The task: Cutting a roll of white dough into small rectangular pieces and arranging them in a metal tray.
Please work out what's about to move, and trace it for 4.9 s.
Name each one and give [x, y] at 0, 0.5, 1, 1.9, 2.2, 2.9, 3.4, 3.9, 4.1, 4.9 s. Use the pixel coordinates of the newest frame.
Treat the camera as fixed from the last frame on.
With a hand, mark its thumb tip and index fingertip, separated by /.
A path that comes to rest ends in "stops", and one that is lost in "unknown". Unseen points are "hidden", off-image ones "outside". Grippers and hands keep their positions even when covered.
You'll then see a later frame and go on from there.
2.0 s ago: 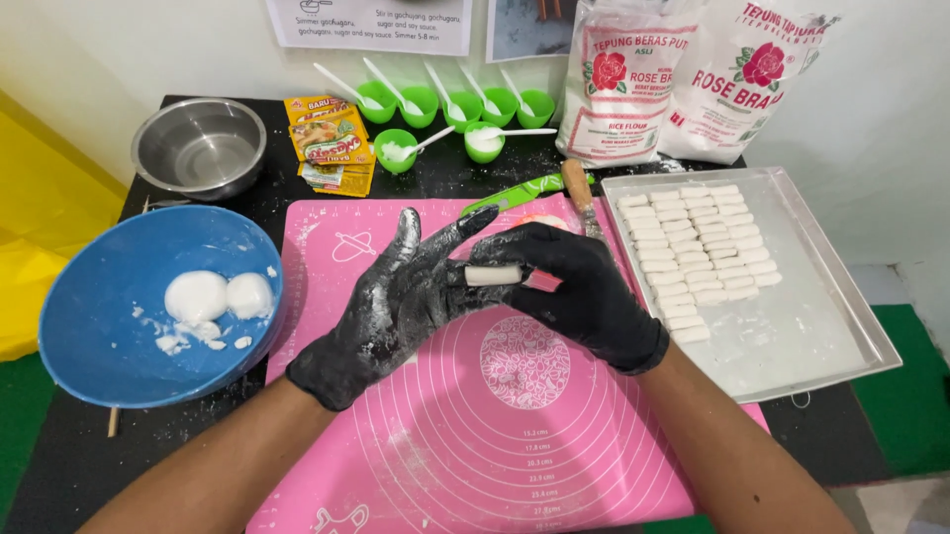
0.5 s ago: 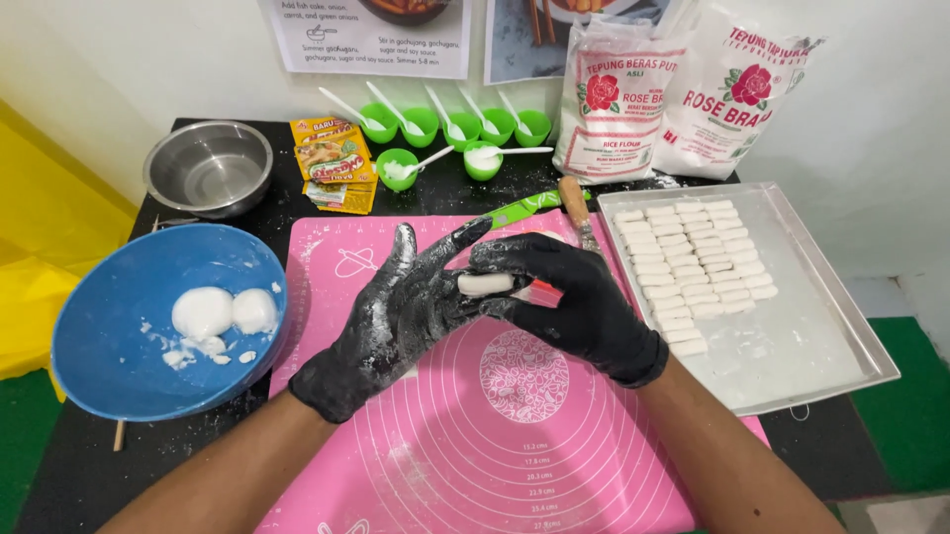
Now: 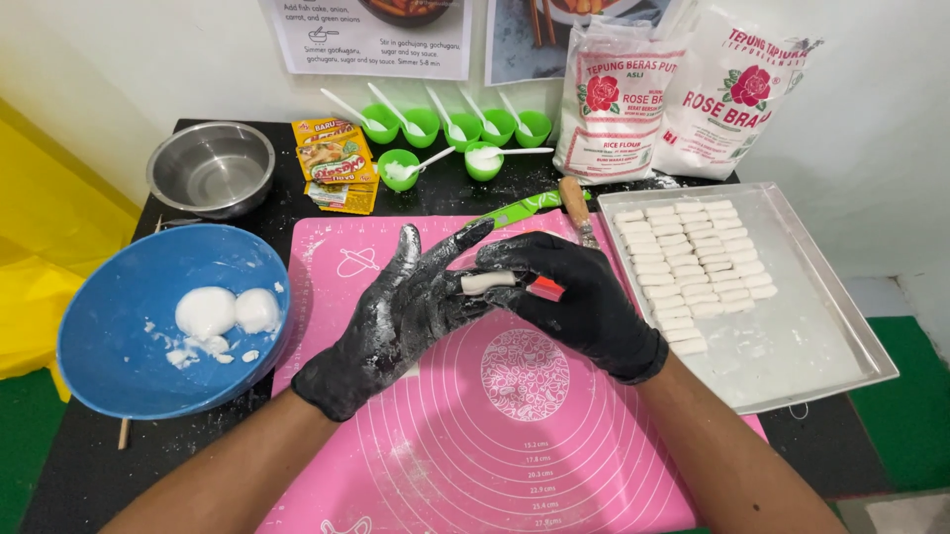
small white dough piece: [487, 280] [485, 283] [493, 292] [490, 294] [489, 290] [485, 287] [492, 270] [502, 258] [502, 258] [606, 232]
left hand: [417, 224]/[494, 224] [413, 221]/[493, 224] [424, 228]/[498, 232] [426, 228]/[499, 228] [427, 231]/[497, 230] [411, 224]/[480, 223] [438, 229]/[488, 222] [461, 245]/[477, 234] [452, 238]/[463, 230] [486, 268]/[497, 252]
right hand: [492, 299]/[495, 266] [489, 304]/[489, 269] [478, 322]/[480, 270] [481, 316]/[472, 279] [474, 314]/[468, 274] [474, 305]/[472, 272] [478, 295]/[480, 259] [501, 265]/[496, 232] [503, 268]/[495, 239] [603, 232]/[603, 194]

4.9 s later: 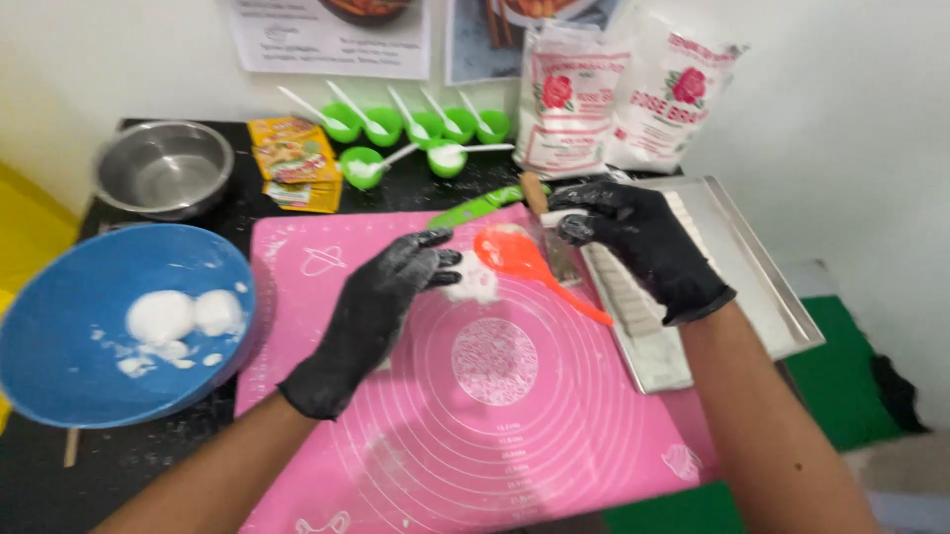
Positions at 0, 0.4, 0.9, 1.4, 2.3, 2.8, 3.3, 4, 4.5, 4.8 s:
small white dough piece: [563, 218] [674, 287] [666, 298] [661, 302] stops
right hand: [559, 217]/[558, 182] [671, 291]/[671, 268] [670, 300]/[671, 277] [669, 305]/[665, 285] [675, 313]/[665, 292] [675, 313]/[670, 292] [677, 312]/[674, 289] [668, 321]/[663, 299] [664, 318]/[661, 298] [674, 288]/[675, 268]

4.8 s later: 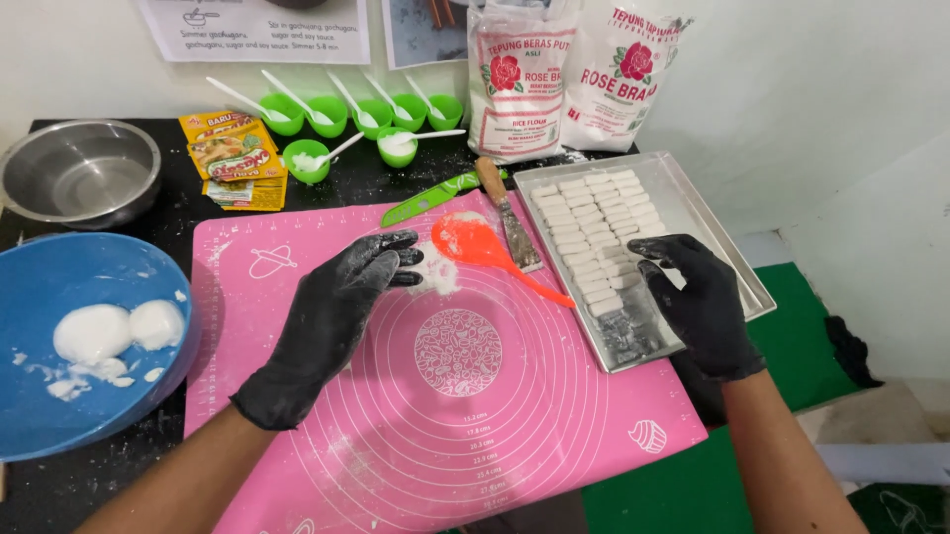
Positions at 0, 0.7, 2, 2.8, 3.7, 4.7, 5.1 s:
metal scraper with wooden handle: [503, 208] [495, 200] [323, 240] [324, 257] [312, 274] [306, 273] [336, 252]
left hand: [415, 254]/[419, 243] [377, 248]/[362, 215] [306, 218]/[285, 183] [256, 181]/[272, 165] [237, 216]/[292, 195] [248, 200]/[259, 189] [261, 232]/[258, 194]
right hand: [630, 265]/[630, 245] [508, 202]/[510, 178] [331, 257]/[335, 224] [338, 275]/[332, 245] [327, 270]/[323, 245] [322, 287]/[317, 246] [355, 255]/[348, 233]

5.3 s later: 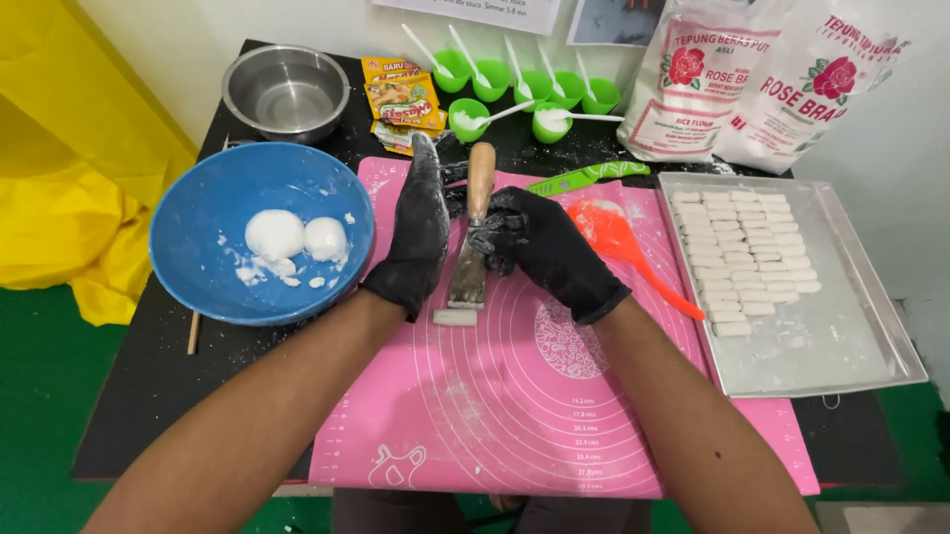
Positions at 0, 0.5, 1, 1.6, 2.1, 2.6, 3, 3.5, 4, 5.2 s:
small white dough piece: [454, 317] [454, 317] [454, 317] [454, 317] [448, 333] [458, 366] [503, 380] [483, 333] [509, 381] [560, 236]
metal scraper with wooden handle: [475, 223] [458, 225] [454, 227] [460, 227] [454, 240] [449, 274] [475, 296] [483, 244] [491, 289] [616, 180]
left hand: [414, 163]/[433, 132] [439, 149]/[434, 122] [432, 145]/[423, 124] [414, 139]/[409, 130] [411, 152]/[427, 141] [376, 145]/[408, 192] [376, 151]/[384, 131] [401, 151]/[397, 122] [395, 164]/[410, 145] [539, 217]/[564, 246]
right hand: [486, 237]/[484, 213] [468, 241]/[467, 212] [460, 247]/[459, 211] [465, 249]/[465, 226] [460, 257]/[461, 231] [461, 259]/[461, 256] [481, 297]/[469, 279] [487, 271]/[476, 241] [504, 303]/[482, 272] [603, 210]/[622, 166]

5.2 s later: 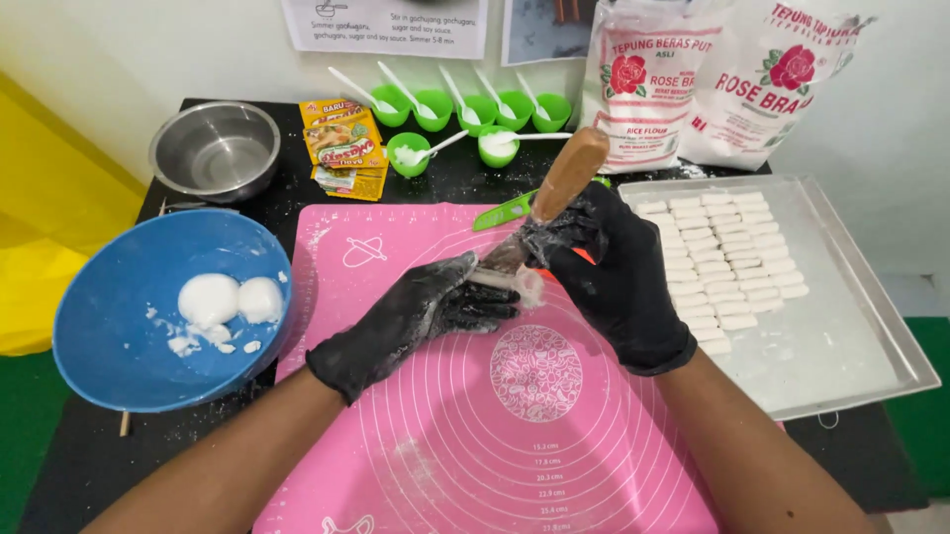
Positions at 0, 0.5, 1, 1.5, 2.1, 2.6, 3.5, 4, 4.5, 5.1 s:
small white dough piece: [493, 279] [484, 270] [475, 265] [475, 261] [468, 230] [476, 235] [484, 252] stops
metal scraper with wooden handle: [540, 217] [512, 252] [505, 261] [616, 152] [593, 208] stops
left hand: [475, 257]/[511, 281] [469, 250]/[505, 278] [458, 238]/[497, 267] [470, 243]/[500, 258] [443, 231]/[481, 227] [455, 237]/[489, 233] [454, 247]/[494, 247] [456, 245]/[497, 248] [459, 245]/[498, 246] [457, 234]/[493, 247]
right hand: [543, 242]/[557, 196] [524, 265]/[532, 240] [513, 264]/[517, 251] [621, 171]/[626, 155] [614, 218]/[609, 202] [513, 255]/[519, 201] [488, 277]/[495, 237] [482, 279]/[484, 232] [486, 281]/[486, 231] [482, 285]/[478, 237]

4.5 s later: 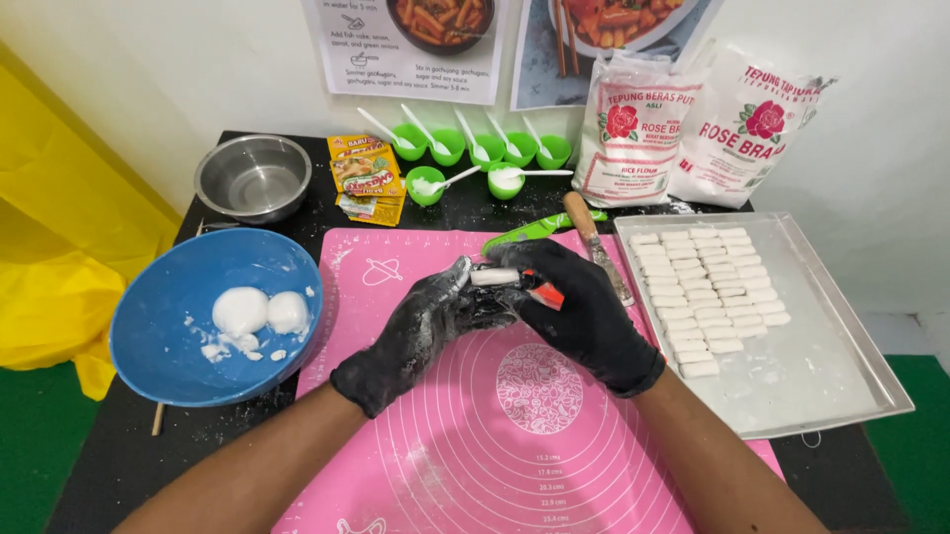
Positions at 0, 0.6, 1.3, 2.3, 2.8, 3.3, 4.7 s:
left hand: [472, 263]/[506, 266] [470, 254]/[501, 267] [463, 253]/[503, 259] [473, 259]/[486, 245] [473, 260]/[489, 253] [488, 268]/[492, 252] [466, 258]/[500, 255]

